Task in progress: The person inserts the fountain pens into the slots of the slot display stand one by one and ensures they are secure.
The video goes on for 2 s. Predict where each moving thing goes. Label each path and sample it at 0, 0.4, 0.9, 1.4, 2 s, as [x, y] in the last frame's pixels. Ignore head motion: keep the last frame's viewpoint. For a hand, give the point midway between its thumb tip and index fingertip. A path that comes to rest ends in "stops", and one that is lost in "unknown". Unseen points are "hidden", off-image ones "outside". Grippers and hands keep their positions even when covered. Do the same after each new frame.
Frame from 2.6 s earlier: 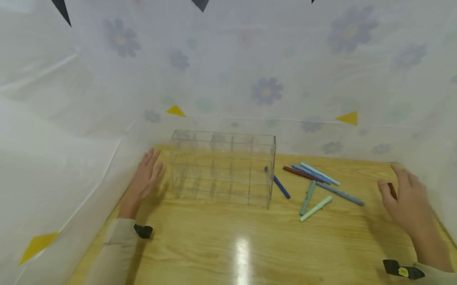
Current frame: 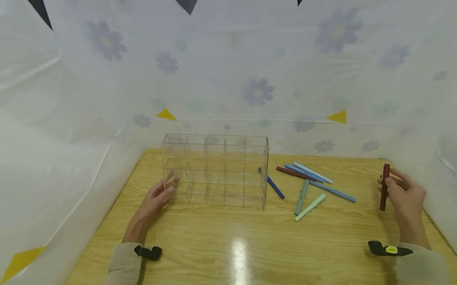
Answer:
dark red fountain pen: [385, 187] [381, 184] [367, 182] [344, 175] [317, 166]
right hand: [388, 172] [394, 167] [380, 167] [362, 162] [337, 152]

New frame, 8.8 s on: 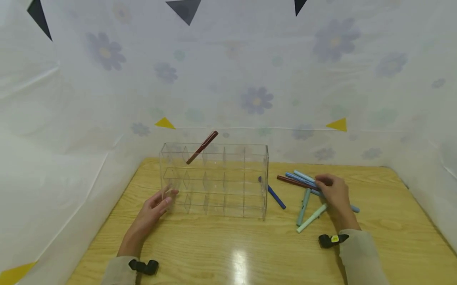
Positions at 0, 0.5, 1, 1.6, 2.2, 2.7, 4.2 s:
pale blue fountain pen: [311, 180] [312, 182] [315, 179] [316, 172] [321, 163] [312, 164] [264, 130]
right hand: [318, 179] [316, 181] [318, 179] [320, 168] [320, 161] [315, 153] [282, 113]

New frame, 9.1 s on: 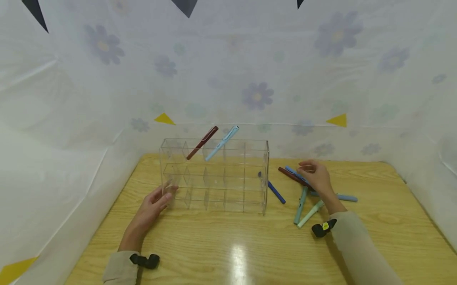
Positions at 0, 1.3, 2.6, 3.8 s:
medium blue fountain pen: [303, 179] [307, 168] [305, 143] [268, 126]
right hand: [301, 167] [306, 162] [315, 128] [285, 112]

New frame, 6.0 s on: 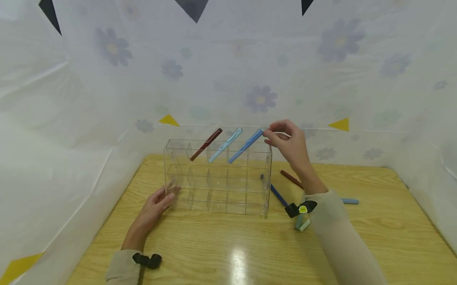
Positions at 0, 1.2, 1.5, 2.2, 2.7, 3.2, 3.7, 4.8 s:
dark red fountain pen: [296, 182] [296, 182] [296, 182] [296, 182] [296, 180] [298, 176] [305, 165] [310, 159]
right hand: [270, 131] [303, 160] [304, 162] [297, 170] [295, 175] [297, 174] [305, 161] [311, 143]

